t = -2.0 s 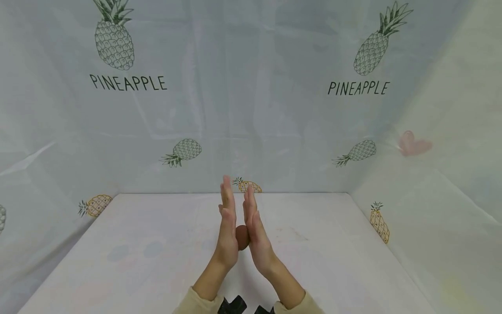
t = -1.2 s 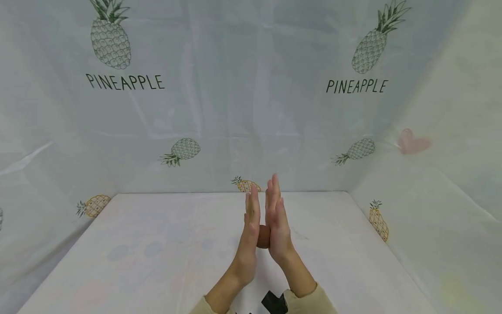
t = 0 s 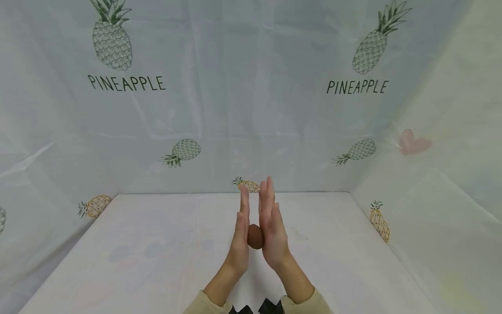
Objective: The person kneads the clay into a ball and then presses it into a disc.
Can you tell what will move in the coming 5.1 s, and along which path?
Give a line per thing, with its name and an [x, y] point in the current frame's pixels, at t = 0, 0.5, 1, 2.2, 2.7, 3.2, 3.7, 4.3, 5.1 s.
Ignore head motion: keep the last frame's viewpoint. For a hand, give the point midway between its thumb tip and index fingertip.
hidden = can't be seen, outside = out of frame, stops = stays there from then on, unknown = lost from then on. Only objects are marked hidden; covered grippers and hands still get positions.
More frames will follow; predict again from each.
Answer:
brown clay ball: [256, 236] [253, 236] [242, 236] [247, 240] [235, 239] [238, 237] [255, 237] [264, 236] [248, 236]
left hand: [241, 200] [232, 199] [221, 192] [231, 198] [209, 190] [217, 192] [240, 201] [245, 203] [228, 195]
right hand: [275, 190] [267, 193] [256, 200] [257, 197] [247, 203] [250, 202] [276, 192] [283, 188] [267, 198]

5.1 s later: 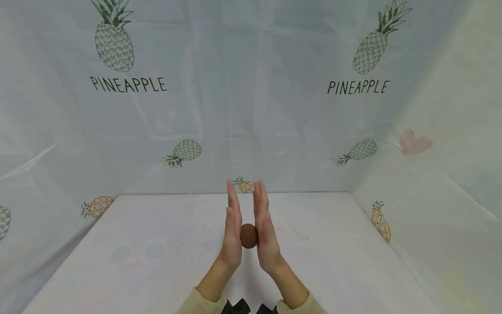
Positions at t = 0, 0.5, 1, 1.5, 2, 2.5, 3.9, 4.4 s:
brown clay ball: [249, 235] [263, 237] [242, 235] [259, 237] [240, 237] [253, 237] stops
left hand: [229, 195] [250, 205] [221, 192] [243, 202] [219, 193] [237, 200] stops
right hand: [267, 198] [276, 191] [259, 198] [273, 192] [255, 200] [269, 193] [263, 196] [270, 194]

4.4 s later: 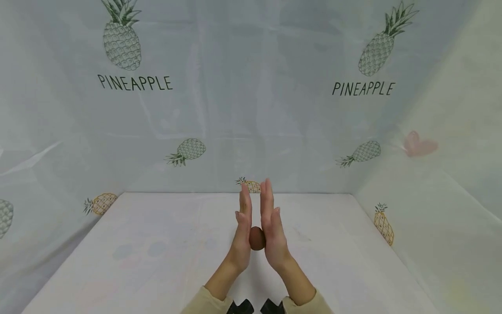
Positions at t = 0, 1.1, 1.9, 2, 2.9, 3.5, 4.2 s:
brown clay ball: [257, 238] [261, 240] [246, 239] [248, 239] [243, 241] [260, 242] [248, 242]
left hand: [242, 200] [245, 202] [226, 194] [229, 195] [219, 191] [247, 201] [232, 194]
right hand: [275, 194] [278, 192] [262, 198] [264, 198] [255, 202] [277, 193] [259, 198]

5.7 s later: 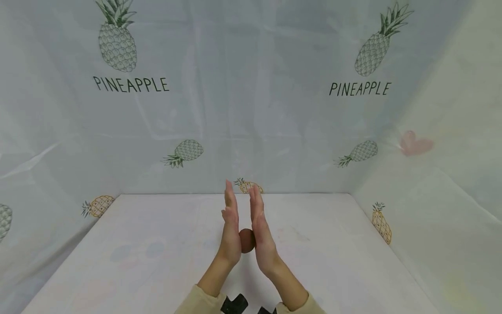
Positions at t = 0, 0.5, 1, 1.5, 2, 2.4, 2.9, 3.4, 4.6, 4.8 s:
left hand: [226, 195] [241, 201] [231, 198] [243, 202] [225, 193] [240, 200] [224, 193] [241, 200] [240, 200] [232, 196]
right hand: [260, 199] [267, 195] [267, 197] [271, 194] [260, 201] [269, 194] [257, 202] [272, 194] [266, 196] [258, 202]

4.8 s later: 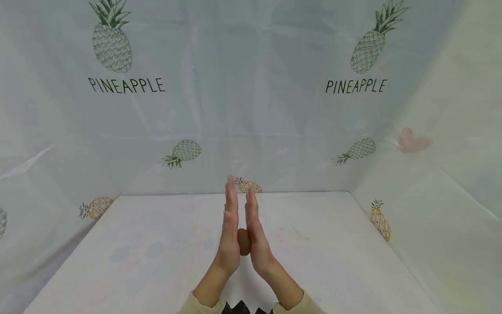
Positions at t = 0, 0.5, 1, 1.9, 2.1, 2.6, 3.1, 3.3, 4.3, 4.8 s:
brown clay ball: [244, 242] [250, 239] [247, 241] [249, 240] [256, 242] [240, 241] [239, 241] [249, 240] [242, 238] [252, 241]
left hand: [228, 195] [233, 198] [231, 197] [233, 198] [242, 202] [214, 193] [221, 192] [237, 197] [225, 195] [236, 201]
right hand: [255, 201] [266, 196] [259, 198] [265, 195] [270, 193] [251, 202] [253, 205] [265, 198] [264, 197] [268, 194]

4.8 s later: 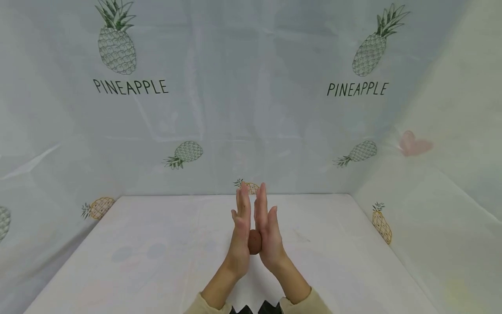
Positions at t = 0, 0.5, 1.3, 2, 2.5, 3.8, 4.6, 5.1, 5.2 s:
brown clay ball: [255, 242] [237, 240] [251, 241] [251, 241] [245, 242] [244, 243] [257, 242] [241, 242] [239, 241]
left hand: [240, 201] [210, 191] [234, 198] [234, 198] [226, 195] [228, 196] [243, 204] [218, 193] [217, 192]
right hand: [270, 195] [259, 202] [267, 196] [270, 195] [262, 199] [259, 200] [272, 193] [255, 201] [256, 202]

